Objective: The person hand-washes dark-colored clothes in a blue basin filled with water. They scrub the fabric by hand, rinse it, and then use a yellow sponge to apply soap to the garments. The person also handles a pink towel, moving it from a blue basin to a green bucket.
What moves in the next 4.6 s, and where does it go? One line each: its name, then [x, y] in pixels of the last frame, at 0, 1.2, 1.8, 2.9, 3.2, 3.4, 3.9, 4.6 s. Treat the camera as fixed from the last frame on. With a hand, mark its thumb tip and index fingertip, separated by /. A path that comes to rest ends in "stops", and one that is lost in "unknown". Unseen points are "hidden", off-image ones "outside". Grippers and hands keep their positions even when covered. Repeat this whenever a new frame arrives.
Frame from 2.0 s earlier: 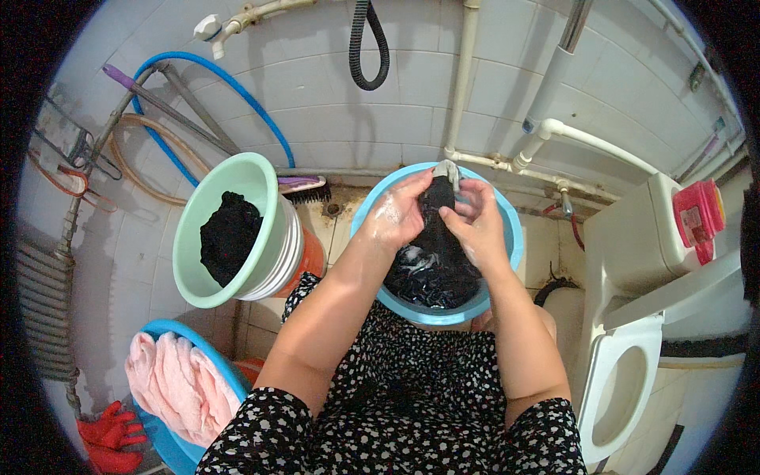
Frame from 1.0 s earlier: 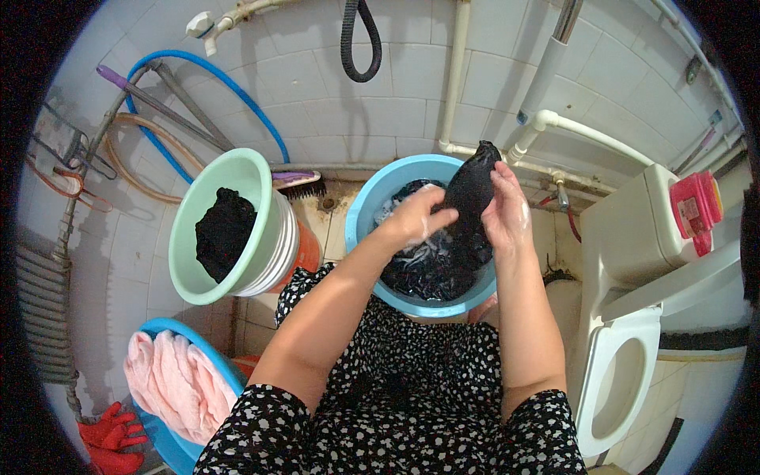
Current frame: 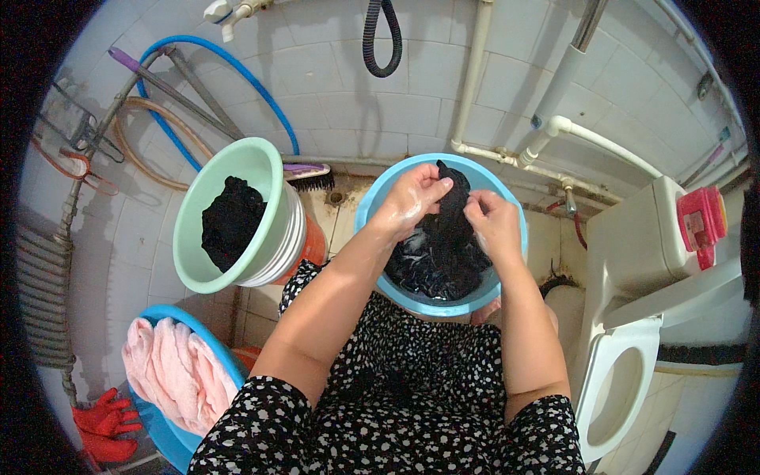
small black garment: [450, 211] [463, 211] [449, 204] [443, 236] [435, 226] [450, 211] [448, 215] [454, 218]
left hand: [450, 180]/[451, 181] [435, 210]/[445, 191] [411, 155]/[425, 159] [438, 236]/[431, 226] [431, 199]/[453, 202] [439, 187]/[458, 189] [433, 183]/[447, 193] [438, 202]/[451, 203]
right hand: [471, 200]/[472, 198] [481, 198]/[470, 189] [504, 208]/[504, 196] [455, 223]/[459, 224] [426, 210]/[431, 213] [406, 220]/[417, 224] [452, 194]/[454, 191] [436, 205]/[439, 205]

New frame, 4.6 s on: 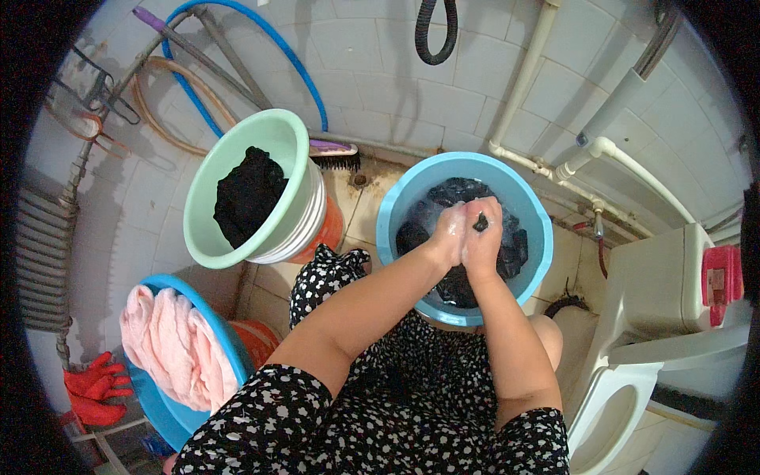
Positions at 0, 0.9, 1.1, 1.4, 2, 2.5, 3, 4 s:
small black garment: [479, 222] [400, 195] [384, 196] [328, 229] [213, 368] stops
pink towel: [178, 347] [178, 347] [193, 358] [177, 328] [89, 270] [128, 146] [226, 179] [254, 183]
left hand: [465, 204]/[479, 207] [224, 319]/[189, 267] [231, 372]/[187, 334] [161, 333]/[139, 325] unknown
right hand: [465, 209]/[467, 210] [398, 176]/[378, 176] [378, 177]/[357, 178] [300, 215]/[289, 217] [163, 362]/[186, 305] [246, 244]/[232, 213] [306, 150]/[313, 134] [511, 238]/[508, 232]

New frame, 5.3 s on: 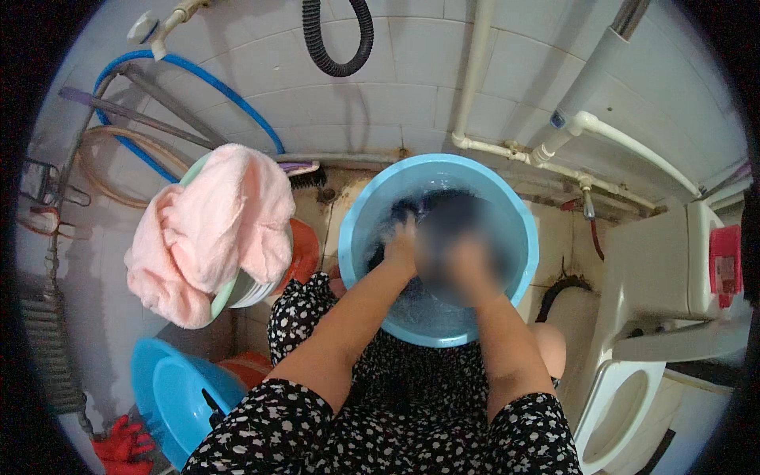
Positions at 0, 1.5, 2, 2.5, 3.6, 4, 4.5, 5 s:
large black garment: [435, 240] [436, 277] [439, 256] [437, 262] [424, 287] [427, 271] [417, 253] [406, 265]
left hand: [427, 252]/[424, 223] [432, 237]/[422, 226] [419, 196]/[425, 202] [426, 286]/[433, 240] [407, 184]/[407, 178] [396, 180]/[408, 184] [376, 150]/[388, 158] [364, 144]/[382, 145]
right hand: [451, 247]/[458, 234] [448, 255]/[452, 236] [492, 192]/[466, 203] [437, 296]/[449, 252] [472, 215]/[473, 204] [478, 228]/[482, 225] [434, 270]/[465, 220] [515, 199]/[495, 190]

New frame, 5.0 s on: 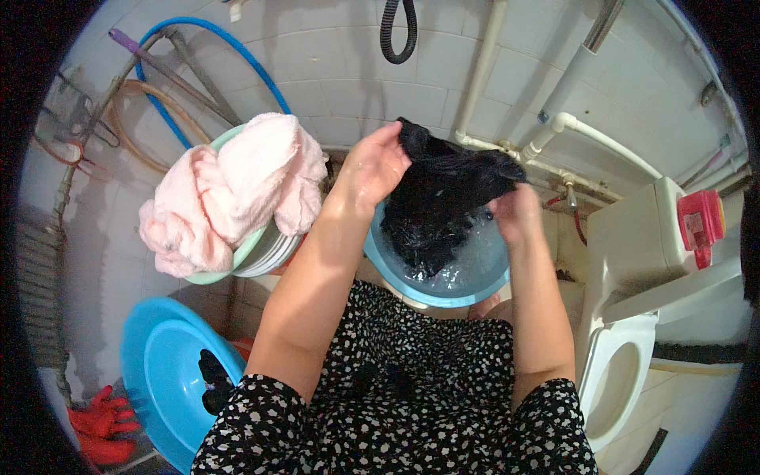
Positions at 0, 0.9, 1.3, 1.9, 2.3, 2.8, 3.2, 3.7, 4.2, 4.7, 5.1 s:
large black garment: [439, 192] [436, 207] [443, 192] [420, 210] [430, 200] [434, 202] [451, 215] [476, 217] [494, 210] [479, 216] [474, 207]
left hand: [396, 121]/[410, 123] [424, 131]/[444, 132] [381, 102]/[396, 104] [363, 106]/[379, 110] [404, 125]/[405, 131] [415, 124]/[400, 133] [452, 202]/[442, 185] [470, 241]/[463, 229] [455, 230]/[458, 209] [441, 214]/[429, 204] [416, 137]/[422, 130]
right hand: [510, 178]/[493, 171] [468, 205]/[460, 181] [516, 164]/[509, 144] [446, 268]/[450, 248] [414, 263]/[417, 244] [460, 191]/[454, 204] [550, 158]/[545, 166] [572, 168]/[570, 171] [604, 170]/[594, 155] [587, 171]/[580, 167] [573, 169]/[565, 168]

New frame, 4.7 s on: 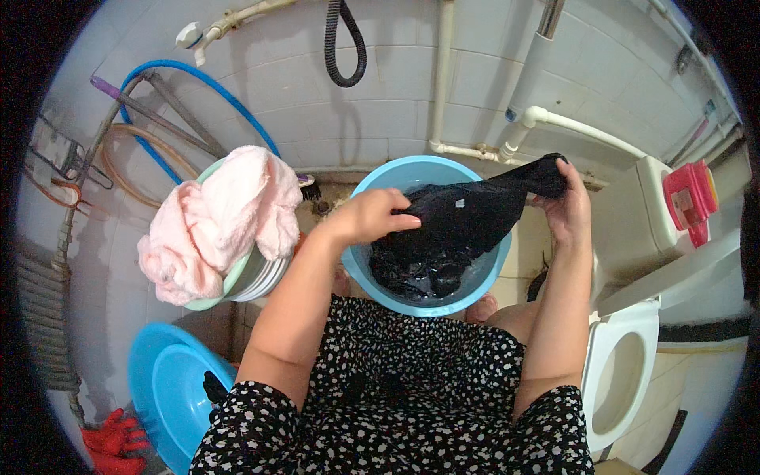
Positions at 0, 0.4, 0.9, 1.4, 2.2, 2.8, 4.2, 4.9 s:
large black garment: [451, 223] [444, 216] [427, 210] [446, 216] [439, 223] [438, 219] [423, 180] [415, 214]
yellow soap bar: hidden hidden hidden hidden hidden [710, 108] [393, 189] [474, 186]
left hand: [413, 226]/[403, 217] [378, 155]/[384, 146] [369, 142]/[379, 128] [416, 166]/[453, 173] [406, 160]/[450, 166] [409, 159]/[451, 164] [384, 170]/[423, 170] [369, 144]/[416, 154]
right hand: [560, 162]/[553, 160] [545, 163]/[538, 163] [439, 202]/[443, 161] [464, 187]/[478, 164] [695, 174]/[700, 177] unknown

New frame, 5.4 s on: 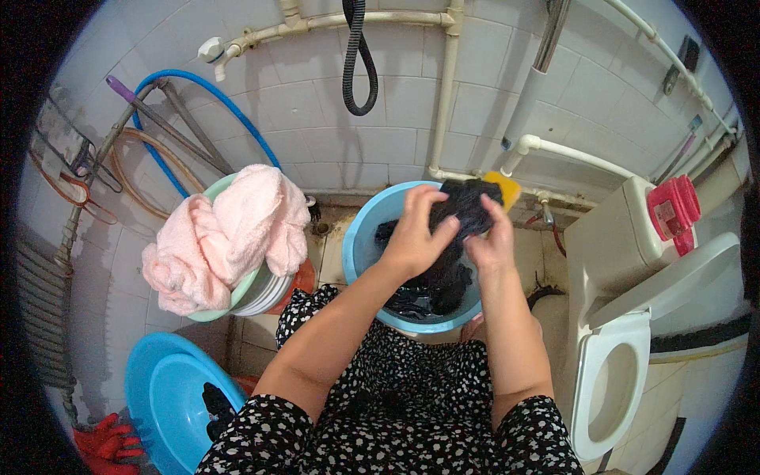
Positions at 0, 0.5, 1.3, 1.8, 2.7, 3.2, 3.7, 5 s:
large black garment: [449, 237] [428, 218] [420, 228] [407, 221] [415, 217] [423, 250] [430, 257] [414, 265]
yellow soap bar: [501, 189] [506, 187] [407, 202] [424, 200] [408, 207] [445, 183] [448, 192] [410, 210]
left hand: [451, 218]/[439, 205] [372, 179]/[400, 167] [393, 198]/[426, 191] [379, 182]/[413, 172] [402, 203]/[423, 199] [426, 209]/[449, 203] [422, 205]/[449, 198] [398, 202]/[426, 198]
right hand: [485, 196]/[477, 188] [485, 213]/[474, 195] [401, 225]/[419, 181] [417, 216]/[442, 181] [403, 228]/[422, 185] [433, 195]/[457, 162] [434, 204]/[455, 173] [409, 223]/[428, 185]

